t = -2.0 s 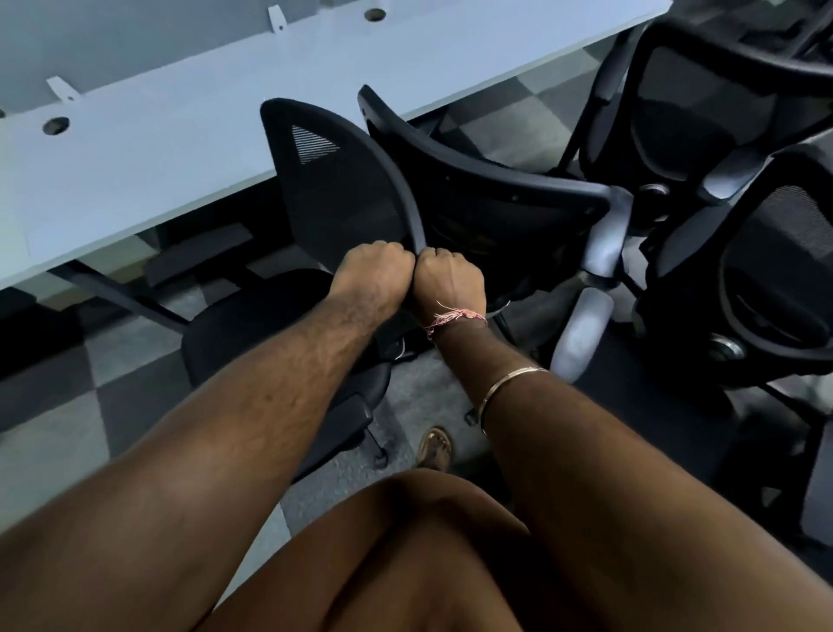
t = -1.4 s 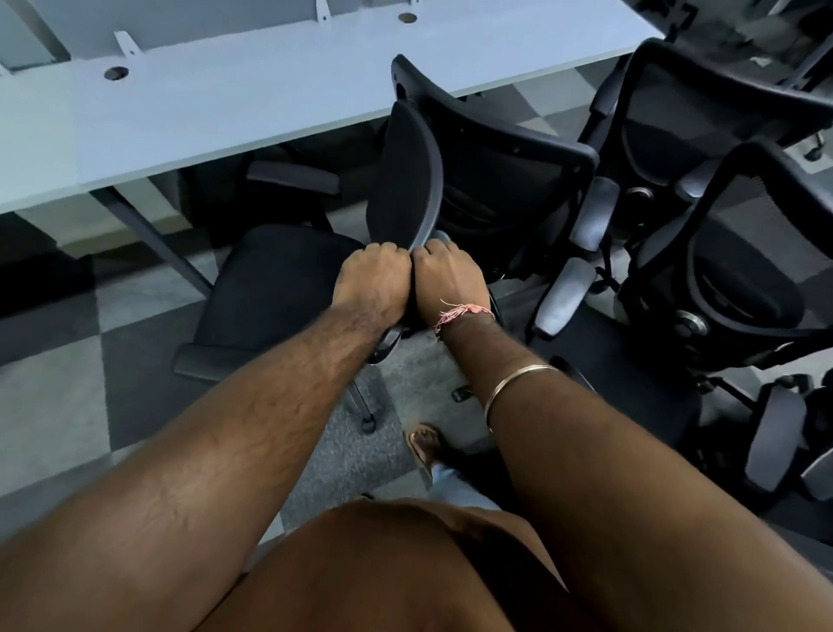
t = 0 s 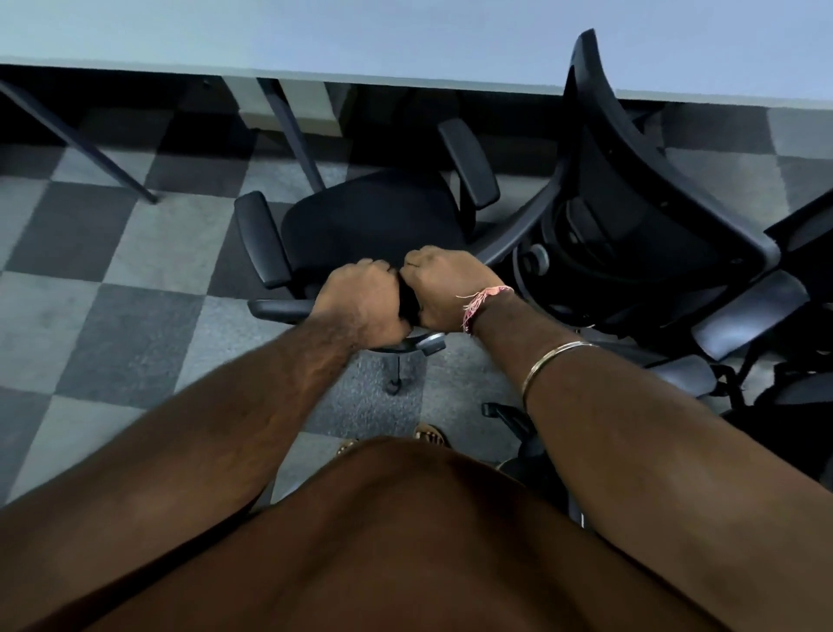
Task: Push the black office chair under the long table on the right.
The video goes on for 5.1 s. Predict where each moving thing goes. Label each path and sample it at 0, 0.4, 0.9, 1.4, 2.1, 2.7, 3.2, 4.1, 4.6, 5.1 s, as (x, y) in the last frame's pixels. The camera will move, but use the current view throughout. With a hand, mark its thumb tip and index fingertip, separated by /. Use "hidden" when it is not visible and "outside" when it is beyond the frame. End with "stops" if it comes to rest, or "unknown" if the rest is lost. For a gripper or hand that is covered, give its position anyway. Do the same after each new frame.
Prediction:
black mesh-back office chair: (384, 254) (359, 256) (268, 272) (85, 302) outside outside outside outside outside outside
left hand: (413, 308)/(392, 287) (391, 305)/(373, 306) (259, 324)/(245, 329) (104, 351)/(81, 361) outside outside outside outside outside outside
right hand: (416, 302)/(414, 289) (392, 299)/(406, 286) (270, 322)/(289, 314) (102, 367)/(129, 342) outside outside outside outside outside outside

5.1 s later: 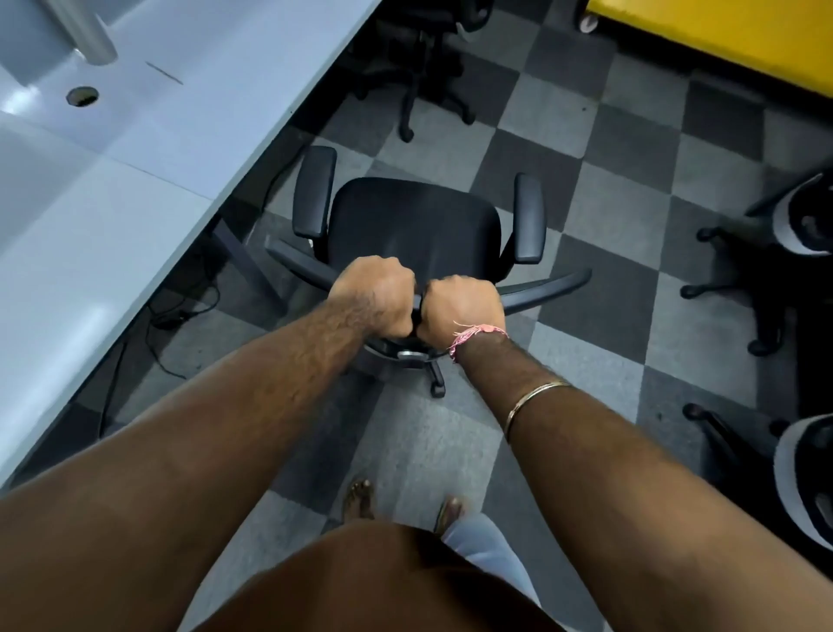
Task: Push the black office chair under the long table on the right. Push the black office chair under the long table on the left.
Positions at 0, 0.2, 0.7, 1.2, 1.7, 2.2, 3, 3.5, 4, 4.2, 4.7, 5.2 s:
black mesh-back office chair: (414, 258) (417, 216) (411, 147) (383, 87) (387, 72) (421, 84) (399, 78) (360, 74) (371, 69) (380, 68) (384, 59) (384, 59)
left hand: (403, 313)/(392, 310) (415, 246)/(404, 244) (443, 147)/(432, 150) (415, 60)/(403, 64) (440, 30)/(429, 35) (510, 34)/(502, 40) (476, 11)/(469, 18) outside/(407, 9) outside/(418, 2) outside (482, 18)/(469, 27) (489, 170)/(468, 178)
right hand: (427, 313)/(437, 313) (437, 245)/(446, 245) (458, 137)/(469, 132) (423, 58)/(432, 48) (445, 30)/(447, 24) (513, 27)/(521, 14) (477, 9)/(477, 1) (415, 1)/outside (426, 7)/outside outside (476, 24)/(457, 21) (474, 172)/(452, 175)

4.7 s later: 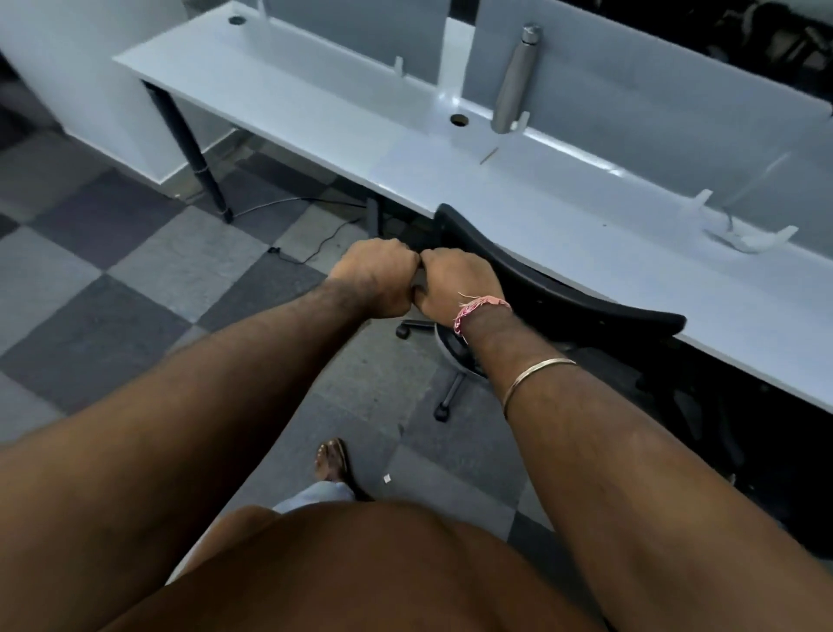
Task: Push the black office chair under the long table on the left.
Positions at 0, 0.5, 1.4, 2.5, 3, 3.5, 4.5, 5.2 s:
left hand: (410, 282)/(408, 276) (194, 255)/(200, 243) outside outside outside outside outside outside
right hand: (416, 285)/(424, 270) (207, 251)/(215, 237) outside outside outside outside outside outside

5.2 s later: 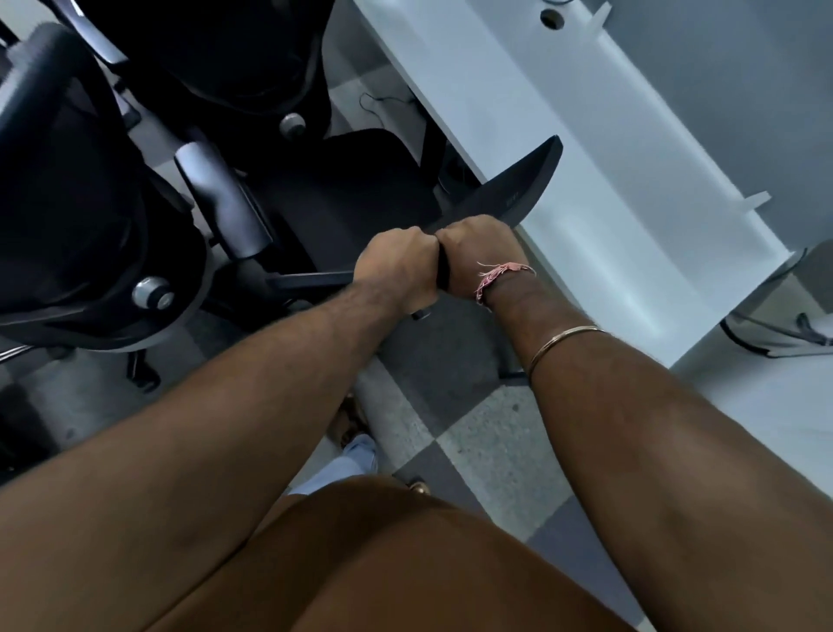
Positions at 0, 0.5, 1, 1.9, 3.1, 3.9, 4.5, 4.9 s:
black mesh-back office chair: (377, 232) (372, 319) (348, 448) outside outside outside outside outside
left hand: (429, 275)/(422, 279) (421, 383)/(399, 377) (371, 511)/(357, 510) outside outside outside outside outside
right hand: (449, 265)/(455, 266) (433, 361)/(438, 369) (396, 497)/(395, 507) outside outside outside outside outside

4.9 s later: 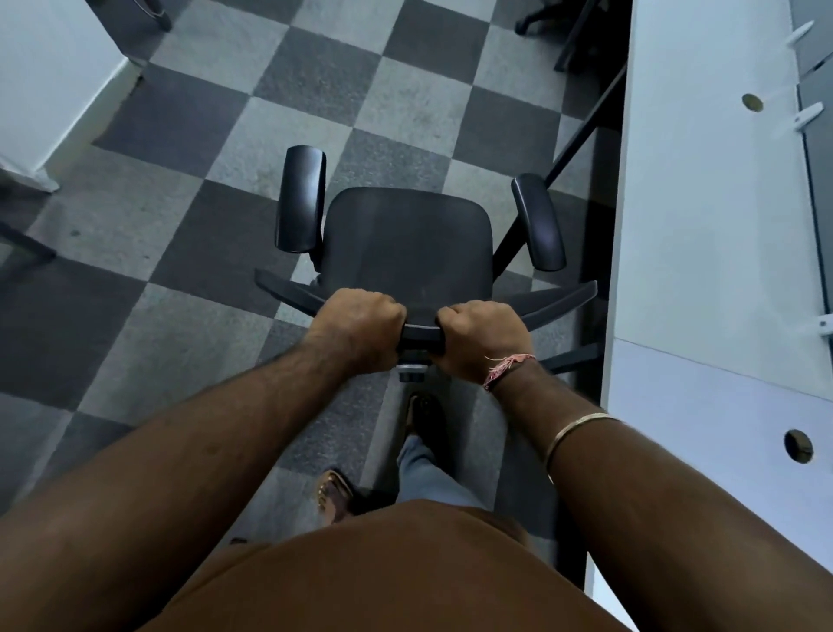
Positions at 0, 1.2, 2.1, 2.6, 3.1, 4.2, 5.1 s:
black mesh-back office chair: (410, 280) (426, 60) outside outside outside outside outside
left hand: (404, 339)/(393, 329) (412, 111)/(407, 108) outside outside outside outside outside
right hand: (432, 342)/(454, 333) (437, 135)/(459, 119) outside outside outside outside outside

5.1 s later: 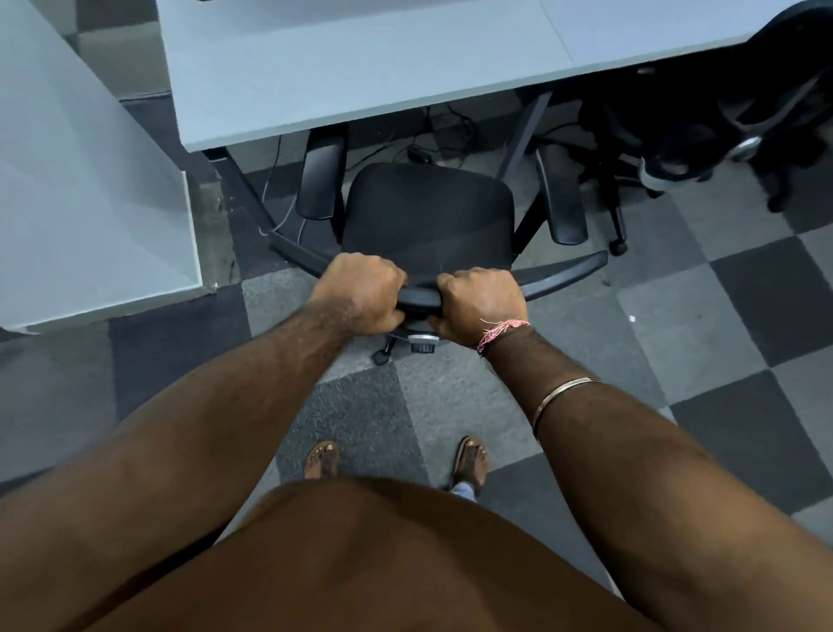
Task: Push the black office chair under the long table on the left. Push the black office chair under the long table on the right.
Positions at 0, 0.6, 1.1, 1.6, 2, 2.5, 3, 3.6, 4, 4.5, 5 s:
black mesh-back office chair: (424, 254) (497, 199) (463, 100) (465, 89) (473, 85) (485, 100) (485, 100) hidden hidden hidden hidden
left hand: (402, 307)/(393, 291) (489, 257)/(473, 250) (452, 144)/(439, 135) (454, 130)/(438, 126) (457, 125)/(444, 109) (336, 194)/(308, 182) (58, 418)/(50, 416) outside outside outside outside
right hand: (431, 318)/(454, 299) (515, 255)/(531, 233) (472, 142)/(485, 126) (474, 132)/(488, 113) (462, 129)/(470, 112) (343, 190)/(335, 168) (89, 386)/(69, 361) outside outside outside outside

